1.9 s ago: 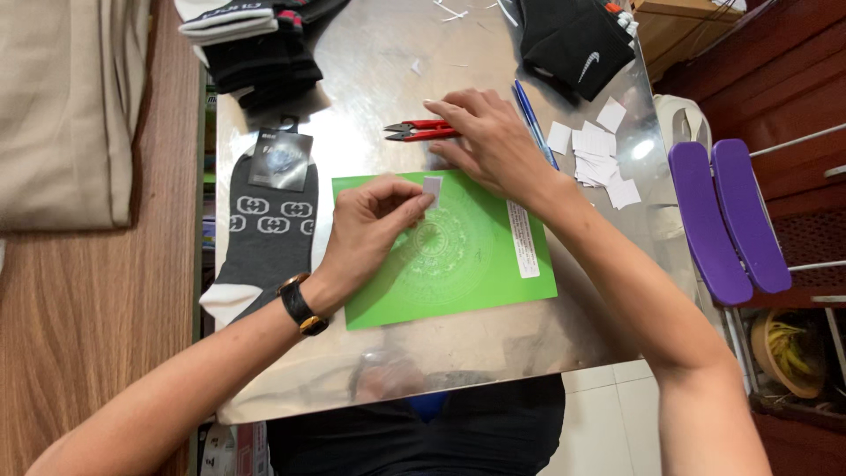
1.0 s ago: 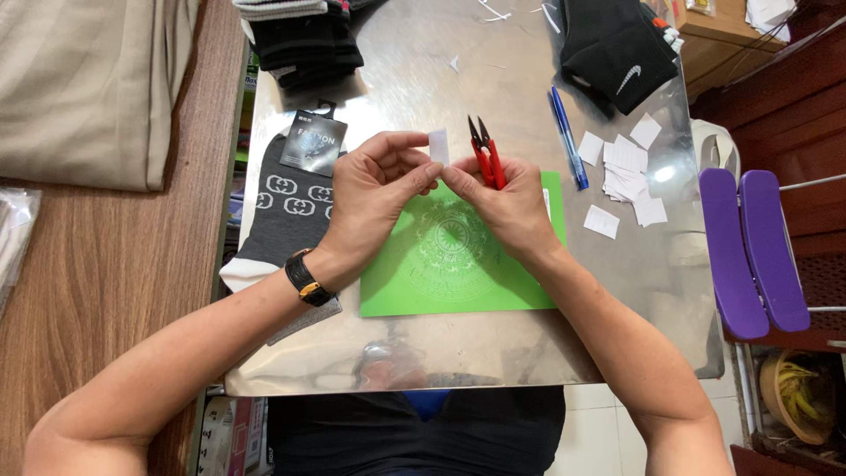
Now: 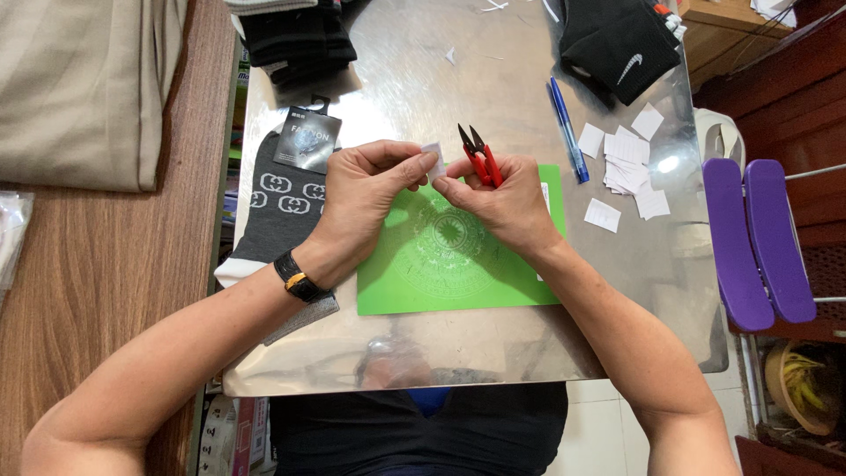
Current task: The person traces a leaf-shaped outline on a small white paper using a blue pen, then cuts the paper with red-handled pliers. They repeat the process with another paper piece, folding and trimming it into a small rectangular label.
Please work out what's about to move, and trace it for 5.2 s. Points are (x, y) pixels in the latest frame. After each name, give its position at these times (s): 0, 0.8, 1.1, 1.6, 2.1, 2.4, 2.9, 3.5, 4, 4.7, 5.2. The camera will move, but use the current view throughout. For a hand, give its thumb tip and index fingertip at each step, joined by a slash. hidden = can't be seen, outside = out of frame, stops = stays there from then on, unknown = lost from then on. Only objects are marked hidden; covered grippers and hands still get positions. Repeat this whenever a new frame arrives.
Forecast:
red-handled snips: (480, 159) (441, 173) (440, 172) (437, 170) (439, 170) (438, 171) (447, 126) (437, 167) (438, 166) (467, 147) (458, 160)
small folded white paper: (434, 160) (409, 165) (406, 162) (403, 163) (403, 158) (400, 157) (389, 147) (407, 165) (407, 174) (431, 163) (411, 186)
left hand: (428, 160)/(431, 156) (394, 155)/(397, 151) (390, 152)/(394, 150) (384, 151)/(387, 143) (398, 171)/(405, 167) (392, 168)/(399, 163) (384, 163)/(390, 152) (394, 183)/(391, 145) (395, 185)/(395, 161) (400, 195)/(402, 187) (403, 192)/(404, 170)
right hand: (442, 183)/(443, 183) (411, 193)/(417, 197) (409, 192)/(413, 195) (407, 193)/(413, 196) (408, 192)/(409, 190) (405, 192)/(408, 192) (468, 135)/(428, 147) (412, 180)/(416, 176) (415, 174)/(412, 166) (443, 144)/(436, 146) (423, 169)/(426, 168)

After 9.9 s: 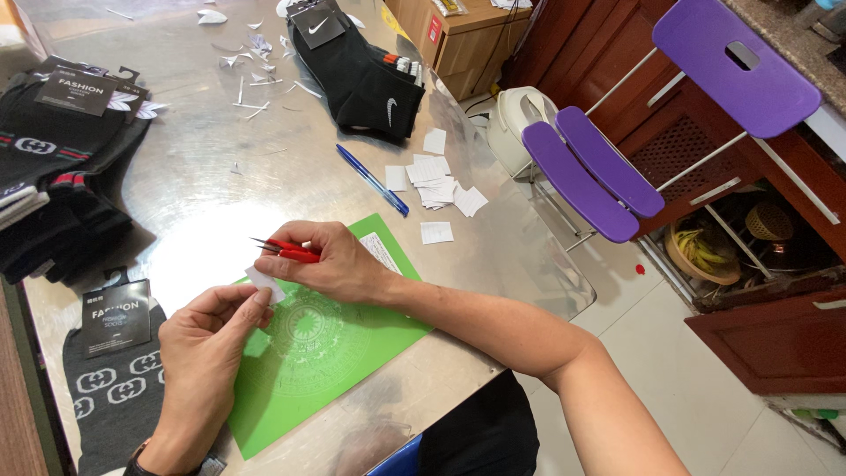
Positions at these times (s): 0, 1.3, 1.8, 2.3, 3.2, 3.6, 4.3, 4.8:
red-handled snips: (288, 250) (271, 239) (296, 270) (302, 275) (302, 273) (301, 270) (298, 263) (298, 262)
small folded white paper: (264, 283) (232, 269) (233, 246) (249, 243) (251, 245) (250, 245) (259, 252) (262, 255)
left hand: (262, 299)/(265, 289) (238, 284)/(239, 275) (241, 264)/(236, 252) (256, 261)/(246, 248) (258, 261)/(245, 248) (257, 262)/(247, 249) (256, 263)/(265, 257) (259, 265)/(269, 260)
right hand: (264, 269)/(267, 268) (275, 252)/(258, 253) (297, 257)/(281, 278) (300, 260)/(288, 283) (300, 258)/(293, 283) stops

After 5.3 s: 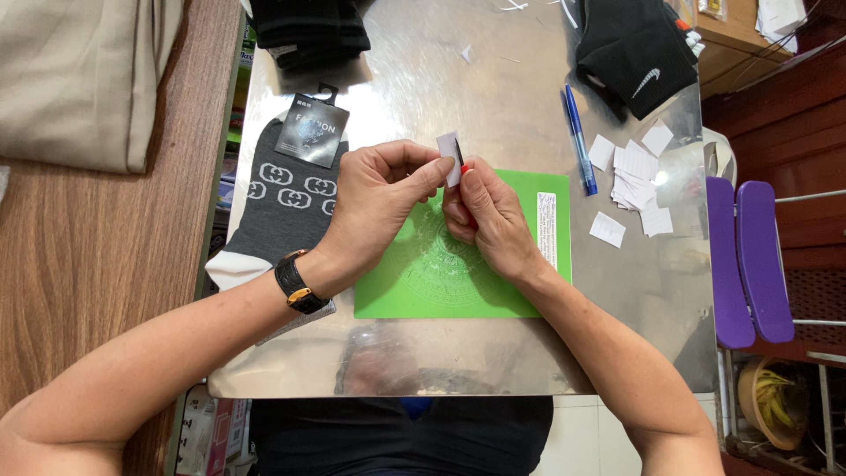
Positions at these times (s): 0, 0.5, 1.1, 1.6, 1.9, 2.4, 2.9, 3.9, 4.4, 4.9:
red-handled snips: (465, 173) (465, 172) (533, 127) (317, 70) (316, 68) (514, 74) (503, 169) (481, 176) (479, 176) (474, 181)
small folded white paper: (449, 157) (451, 161) (435, 162) (468, 190) (469, 189) (464, 193) (451, 157) (457, 165) (455, 166) (421, 172)
left hand: (443, 166)/(448, 171) (445, 169)/(450, 172) (435, 164)/(438, 170) (467, 197)/(456, 203) (468, 198)/(458, 203) (462, 200)/(455, 206) (439, 171)/(449, 161) (443, 174)/(465, 159) (441, 176)/(462, 161) (423, 187)/(427, 176)
right hand: (475, 173)/(447, 193) (476, 173)/(451, 196) (550, 99)/(500, 112) (318, 71)/(340, 81) (316, 70)/(341, 77) (508, 16)/(484, 52) (508, 153)/(482, 169) (489, 175)/(467, 194) (488, 176)/(468, 198) (441, 200)/(440, 187)

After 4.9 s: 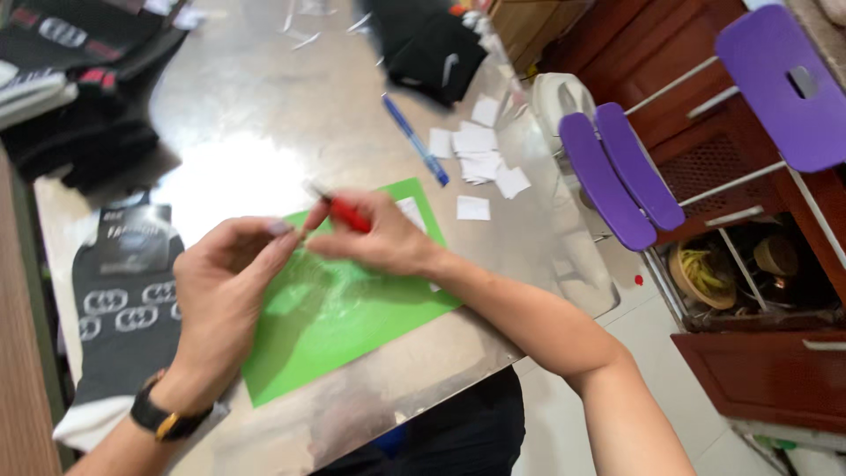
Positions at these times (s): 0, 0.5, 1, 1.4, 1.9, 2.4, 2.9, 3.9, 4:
red-handled snips: (344, 212) (338, 220) (346, 219) (336, 237) (335, 225) (337, 223) (357, 172) (362, 129) (355, 180)
small folded white paper: (280, 227) (275, 242) (283, 224) (288, 217) (295, 214) (294, 216) (273, 210) (286, 223) (299, 227)
left hand: (288, 242)/(289, 229) (293, 248)/(292, 228) (290, 222)/(293, 210) (291, 215)/(299, 208) (299, 213)/(306, 209) (301, 212)/(307, 206) (283, 206)/(288, 202) (304, 221)/(299, 210) (315, 227)/(292, 204)
right hand: (317, 243)/(315, 230) (309, 242)/(310, 236) (350, 198)/(319, 224) (338, 219)/(317, 248) (340, 216)/(325, 244) (340, 215)/(331, 242) (353, 151)/(329, 169) (325, 130)/(324, 128) (325, 198)/(331, 197)

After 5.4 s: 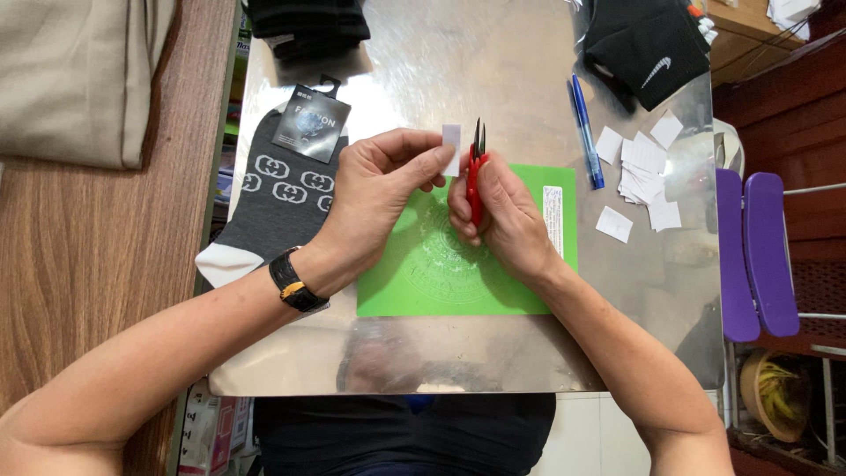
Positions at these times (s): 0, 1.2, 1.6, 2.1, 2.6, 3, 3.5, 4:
red-handled snips: (476, 169) (473, 179) (472, 179) (472, 176) (473, 172) (472, 171) (469, 169) (491, 141)
small folded white paper: (451, 149) (458, 153) (458, 153) (455, 154) (454, 160) (452, 169) (444, 179) (416, 111)
left hand: (441, 154)/(450, 148) (449, 156)/(460, 155) (448, 156)/(459, 153) (448, 155)/(456, 156) (450, 159)/(457, 161) (450, 166)/(455, 169) (445, 171)/(448, 173) (415, 109)/(415, 108)
right hand: (491, 163)/(453, 173) (484, 171)/(456, 197) (484, 170)/(456, 197) (484, 170)/(459, 199) (486, 170)/(464, 200) (486, 170)/(469, 204) (481, 169)/(472, 203) (504, 98)/(473, 128)

